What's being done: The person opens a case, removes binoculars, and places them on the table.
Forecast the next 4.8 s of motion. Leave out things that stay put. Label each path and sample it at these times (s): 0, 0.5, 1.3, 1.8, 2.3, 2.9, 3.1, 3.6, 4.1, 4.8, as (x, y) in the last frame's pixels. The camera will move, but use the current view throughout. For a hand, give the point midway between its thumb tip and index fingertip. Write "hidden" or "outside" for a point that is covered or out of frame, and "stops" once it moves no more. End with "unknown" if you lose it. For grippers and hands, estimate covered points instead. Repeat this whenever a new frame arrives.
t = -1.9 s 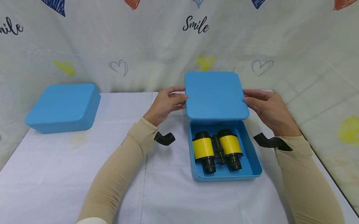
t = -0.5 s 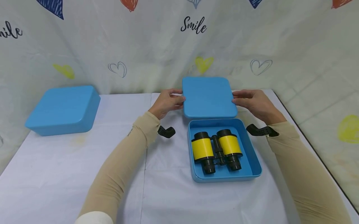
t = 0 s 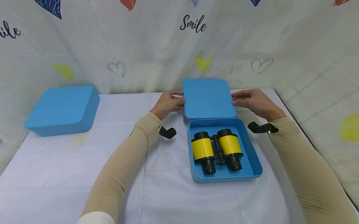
blue plastic lid: (209, 99) (207, 104) (206, 108) stops
blue plastic case base: (224, 151) (224, 151) (225, 155) (225, 158) stops
left hand: (189, 97) (189, 104) (188, 109) (187, 114) (188, 111) (189, 117) (190, 122) (194, 133) (199, 140) (195, 143)
right hand: (237, 99) (235, 104) (233, 109) (234, 112) (235, 113) (239, 116) (239, 118) (244, 121) (242, 129) (237, 140)

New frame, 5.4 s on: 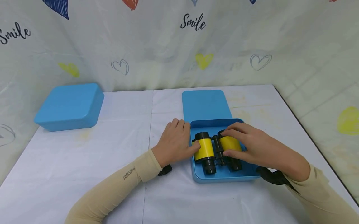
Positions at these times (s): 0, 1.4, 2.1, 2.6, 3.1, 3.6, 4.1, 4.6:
right hand: (228, 146) (220, 152) (219, 153) stops

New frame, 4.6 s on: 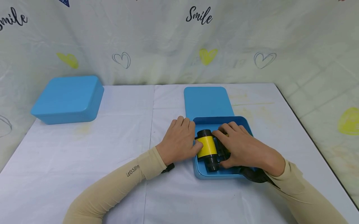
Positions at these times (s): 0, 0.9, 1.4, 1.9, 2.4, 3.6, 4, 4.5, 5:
yellow and black binoculars: (220, 147) (221, 147) (221, 147) (223, 145) (227, 143) (233, 140) (236, 138) (240, 135) (242, 131)
right hand: (221, 150) (222, 150) (221, 150) (224, 147) (227, 145) (233, 142) (235, 140) (239, 137) (243, 133)

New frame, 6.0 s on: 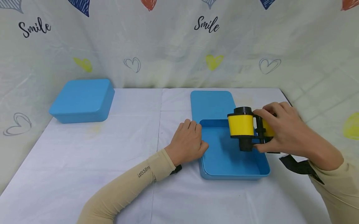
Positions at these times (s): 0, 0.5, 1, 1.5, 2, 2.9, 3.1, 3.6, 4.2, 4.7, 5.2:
yellow and black binoculars: (259, 129) (267, 126) (272, 124) (278, 124) (285, 125) (287, 129) (287, 130) (282, 132) (278, 136) stops
right hand: (261, 131) (269, 129) (274, 127) (279, 126) (285, 127) (287, 131) (286, 132) (282, 134) (277, 138) stops

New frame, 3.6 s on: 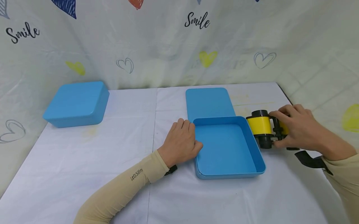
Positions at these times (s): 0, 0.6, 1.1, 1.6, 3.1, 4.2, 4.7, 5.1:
yellow and black binoculars: (277, 129) (272, 133) stops
left hand: (195, 140) (195, 140) (194, 140) (194, 140) (182, 128) (124, 107) (100, 105) (89, 107)
right hand: (277, 130) (273, 134) (272, 134) (273, 134) (268, 113) (224, 92) (203, 89) (187, 88)

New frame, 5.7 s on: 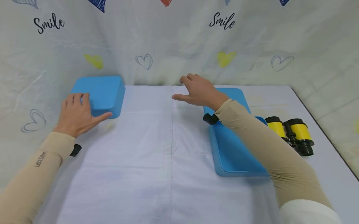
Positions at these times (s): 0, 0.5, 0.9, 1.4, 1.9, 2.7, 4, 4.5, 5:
closed blue plastic case: (96, 98) (96, 98) (96, 98) (96, 98) (96, 98) (98, 97) (103, 101) (106, 104) (108, 106)
left hand: (102, 106) (93, 111) (85, 113) (75, 117) (79, 117) (83, 117) (88, 119) (91, 121) (90, 124)
right hand: (182, 91) (163, 97) (156, 99) (145, 102) (131, 106) (122, 105) (127, 111) (130, 114) (132, 117)

